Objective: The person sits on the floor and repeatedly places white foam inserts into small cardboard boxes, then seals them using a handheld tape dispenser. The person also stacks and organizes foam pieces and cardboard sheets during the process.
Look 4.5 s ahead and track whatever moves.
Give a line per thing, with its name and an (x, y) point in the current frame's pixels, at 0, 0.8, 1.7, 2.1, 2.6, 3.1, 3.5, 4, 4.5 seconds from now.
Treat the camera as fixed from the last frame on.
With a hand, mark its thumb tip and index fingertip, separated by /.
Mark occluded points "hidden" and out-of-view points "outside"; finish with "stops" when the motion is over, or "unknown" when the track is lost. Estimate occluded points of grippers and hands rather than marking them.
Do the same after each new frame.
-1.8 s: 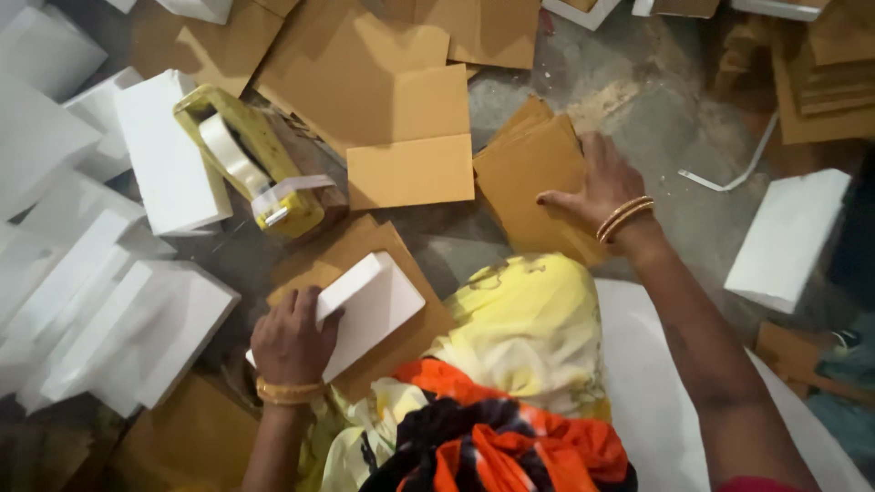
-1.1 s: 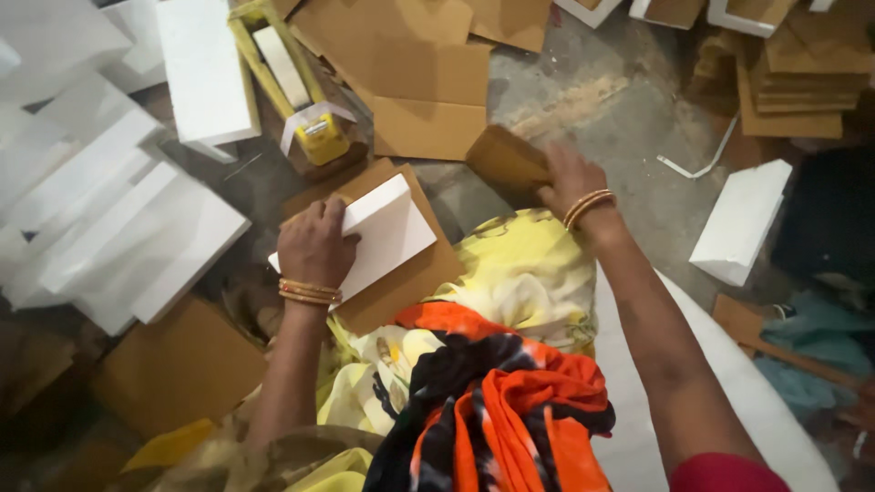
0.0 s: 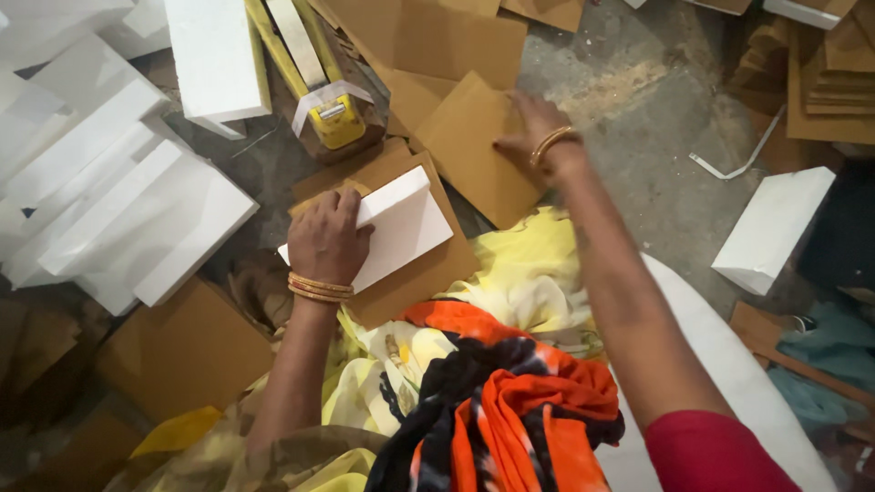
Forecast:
white L-shaped foam insert: (383, 230) (383, 227) (379, 211) (374, 213) (358, 220) (362, 204) (357, 206) (348, 203) (344, 200)
folded brown cardboard liner: (481, 148) (483, 162) (385, 258) (392, 254) (384, 258) (378, 239) (374, 242) (370, 238) (364, 230)
left hand: (371, 230)/(354, 200) (374, 223)/(355, 197) (378, 226)/(366, 193) (356, 228)/(349, 203) (353, 228)/(345, 206) (354, 220)/(326, 190) (267, 206)/(277, 199) (362, 212)/(329, 194) (343, 200)/(338, 182)
right hand: (496, 138)/(510, 91) (497, 167)/(487, 141) (405, 293)/(377, 272) (396, 291)/(366, 258) (411, 246)/(401, 222) (414, 195)/(409, 169) (393, 218)/(395, 181) (393, 202)/(394, 171) (350, 75)/(350, 82)

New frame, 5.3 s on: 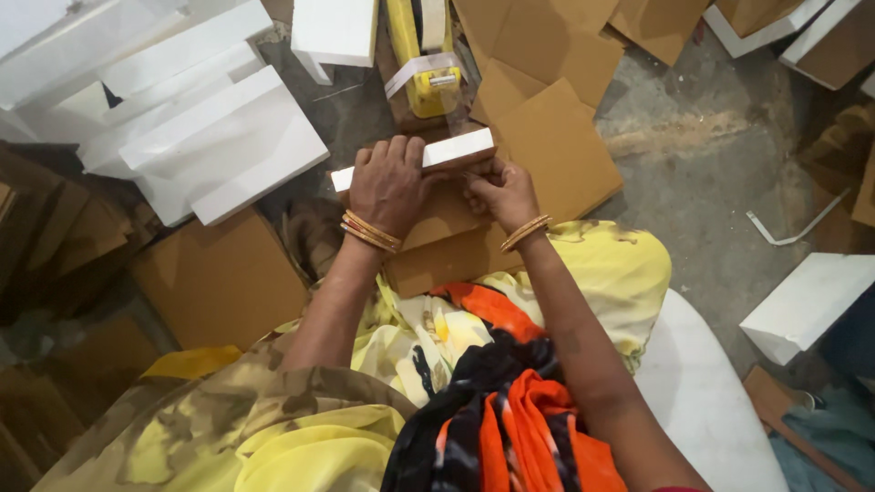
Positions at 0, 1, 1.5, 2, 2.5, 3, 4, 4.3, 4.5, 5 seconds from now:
white L-shaped foam insert: (421, 161) (427, 165) (435, 176) (443, 185) (448, 185) (477, 165) (496, 145) (502, 146) stops
folded brown cardboard liner: (431, 206) (442, 204) (449, 211) (457, 222) (458, 223) (475, 206) (499, 186) (506, 186) (495, 196) (496, 195)
left hand: (446, 176)/(419, 149) (424, 170)/(425, 151) (437, 179)/(436, 157) (438, 186)/(446, 172) (439, 193)/(448, 173) (398, 180)/(410, 160) (440, 173)/(435, 142) (444, 174)/(438, 143) (447, 178)/(435, 148) (444, 182)/(436, 147)
right hand: (469, 178)/(470, 176) (475, 107)/(474, 67) (464, 138)/(466, 87) (488, 168)/(475, 123) (481, 196)/(486, 181) (552, 110)/(529, 101) (446, 189)/(442, 187) (448, 196)/(443, 185) (479, 150)/(487, 129) (445, 107)/(458, 44)

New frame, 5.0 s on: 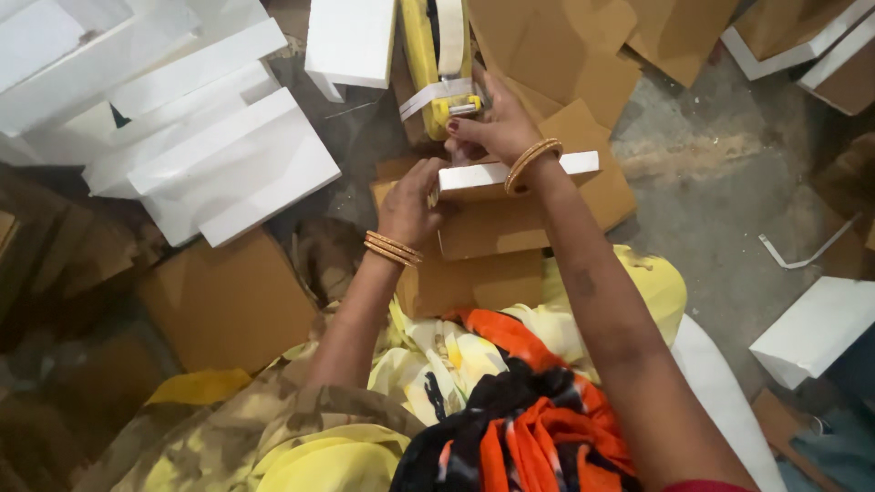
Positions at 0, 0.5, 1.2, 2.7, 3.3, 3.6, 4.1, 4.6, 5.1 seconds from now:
white L-shaped foam insert: (517, 172) (517, 210) (522, 214) (435, 207) (419, 187) (419, 193) (417, 194) (427, 198) (434, 205)
folded brown cardboard liner: (506, 220) (510, 251) (510, 256) (452, 241) (435, 232) (435, 233) (434, 233) (438, 238) (442, 243)
creased brown cardboard sheet: (444, 238) (444, 238) (444, 238) (432, 190) (421, 178) (422, 182) (421, 182) (427, 180) (436, 190)
left hand: (452, 205)/(444, 170) (450, 233)/(448, 204) (451, 235)/(459, 206) (427, 212)/(437, 180) (420, 198)/(426, 159) (417, 202)/(425, 170) (416, 202)/(428, 175) (422, 206)/(434, 174) (435, 213)/(449, 184)
right hand: (454, 129)/(469, 64) (457, 180)/(466, 131) (453, 177)/(459, 138) (482, 92)/(477, 99) (482, 212)/(481, 209) (482, 202)/(492, 183) (469, 130)/(474, 82) (460, 156)/(461, 95) (489, 155)/(481, 134)

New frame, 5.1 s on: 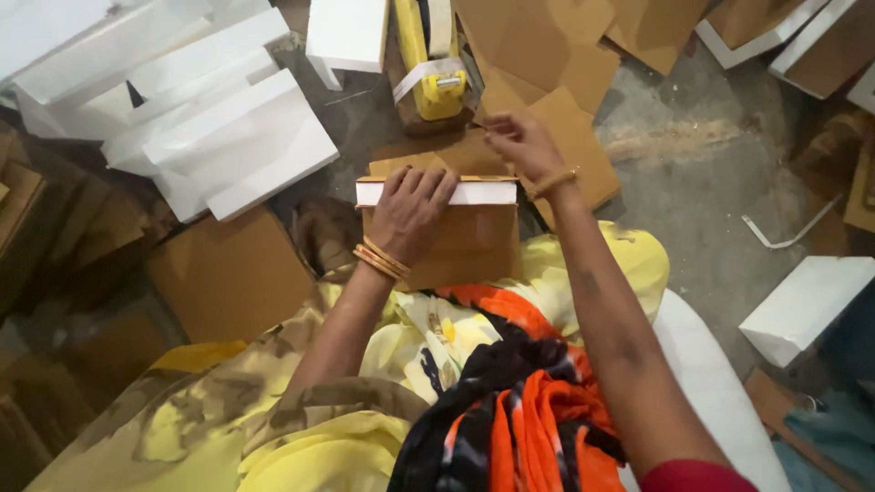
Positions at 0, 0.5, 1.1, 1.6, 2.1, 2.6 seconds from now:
white L-shaped foam insert: (437, 194) (478, 189) (478, 171) (494, 164) (493, 166) (497, 171)
folded brown cardboard liner: (446, 231) (472, 229) (470, 213) (499, 206) (485, 212) (490, 220)
creased brown cardboard sheet: (440, 179) (478, 174) (477, 159) (494, 150) (493, 152) (497, 157)
left hand: (439, 202)/(452, 174) (410, 197)/(420, 169) (415, 185)/(426, 162) (448, 192)/(435, 158) (433, 194)/(438, 163) (429, 204)/(435, 171)
right hand: (489, 148)/(482, 128) (555, 195)/(526, 158) (463, 156)/(460, 154) (451, 207)/(445, 204) (475, 161)/(484, 142) (447, 147)/(454, 87)

